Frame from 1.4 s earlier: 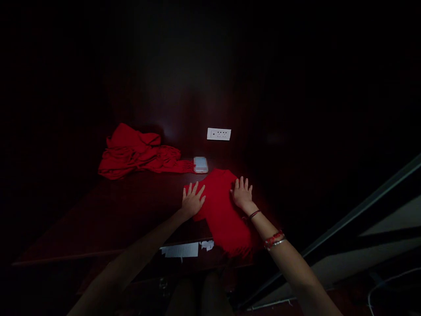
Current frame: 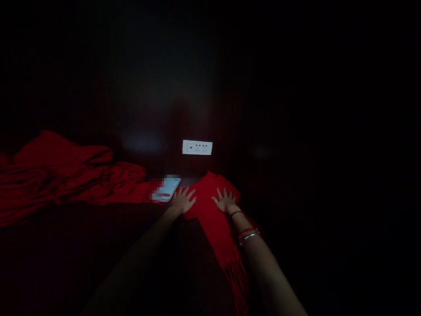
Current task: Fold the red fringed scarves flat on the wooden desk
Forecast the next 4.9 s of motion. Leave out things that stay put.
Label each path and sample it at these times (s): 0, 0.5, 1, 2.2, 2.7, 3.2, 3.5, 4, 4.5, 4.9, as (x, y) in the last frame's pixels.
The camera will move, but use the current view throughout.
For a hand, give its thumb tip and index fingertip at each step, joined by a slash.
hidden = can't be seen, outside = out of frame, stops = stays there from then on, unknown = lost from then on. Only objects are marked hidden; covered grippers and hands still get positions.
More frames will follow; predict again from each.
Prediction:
folded red fringed scarf: (214, 211) (213, 210) (211, 210) (218, 216) (220, 217) (219, 224) (219, 227) (221, 230) (221, 231) (222, 235)
left hand: (196, 199)/(194, 190) (198, 198)/(197, 188) (195, 199)/(196, 190) (199, 216)/(200, 205) (216, 251)/(221, 240) (232, 213)/(236, 205) (232, 207)/(236, 201) (224, 187)/(222, 184) (221, 185)/(219, 185) (228, 192)/(227, 185)
right hand: (212, 197)/(218, 190) (214, 187)/(221, 181) (211, 185)/(217, 178) (224, 213)/(230, 204) (242, 234)/(246, 220) (244, 236)/(243, 221) (244, 244)/(243, 227) (248, 243)/(247, 227) (250, 250)/(246, 233) (250, 237)/(251, 221)

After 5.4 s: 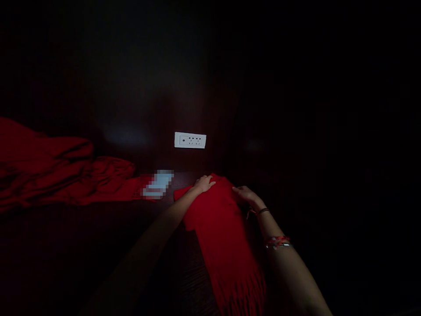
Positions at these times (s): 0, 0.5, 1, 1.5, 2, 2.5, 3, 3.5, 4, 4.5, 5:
folded red fringed scarf: (219, 228) (210, 230) (209, 226) (206, 233) (204, 237) (204, 236) (208, 221) (210, 211) (208, 208) (207, 207) (212, 206)
left hand: (215, 182)/(212, 178) (203, 195)/(201, 183) (200, 196)/(198, 186) (189, 210)/(186, 196) (173, 221)/(176, 204) (159, 238)/(161, 214) (188, 236)/(186, 212) (196, 214)/(193, 197) (195, 210)/(192, 195) (193, 203)/(190, 191) (174, 226)/(174, 211)

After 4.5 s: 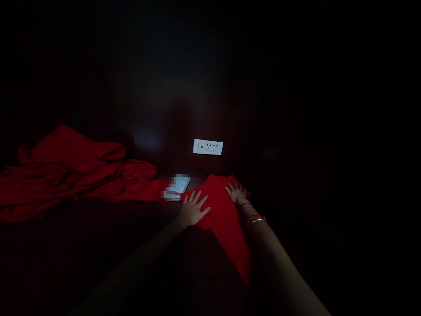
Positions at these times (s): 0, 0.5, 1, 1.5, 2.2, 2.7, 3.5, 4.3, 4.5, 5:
folded red fringed scarf: (222, 213) (228, 214) (234, 225) (234, 225) (232, 227) (225, 230) (217, 218) stops
left hand: (210, 208)/(207, 196) (192, 229)/(192, 215) (155, 245)/(158, 229) (127, 236)/(128, 223) (204, 219)/(198, 205) (206, 210)/(202, 199) (203, 202)/(196, 191) unknown
right hand: (225, 187)/(229, 183) (238, 223)/(242, 213) (205, 247)/(214, 227) (180, 244)/(182, 231) (240, 236)/(251, 225) (231, 212)/(244, 204) (222, 198)/(231, 191) (222, 198)/(230, 190) (222, 197)/(230, 189) (215, 213)/(223, 201)

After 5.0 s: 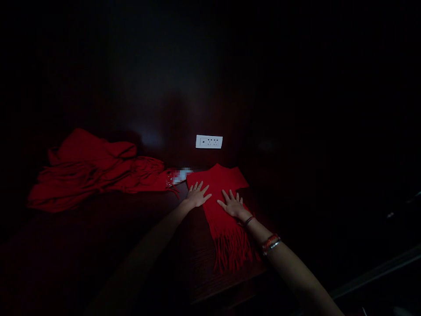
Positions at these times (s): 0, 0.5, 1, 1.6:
folded red fringed scarf: (221, 200) (227, 204) (219, 208) (211, 206)
left hand: (211, 193)/(208, 185) (216, 198)/(211, 189) (204, 211)/(198, 206) (200, 180)/(201, 175)
right hand: (219, 199)/(225, 189) (229, 208)/(229, 197) (232, 219)/(227, 209) (228, 180)/(229, 179)

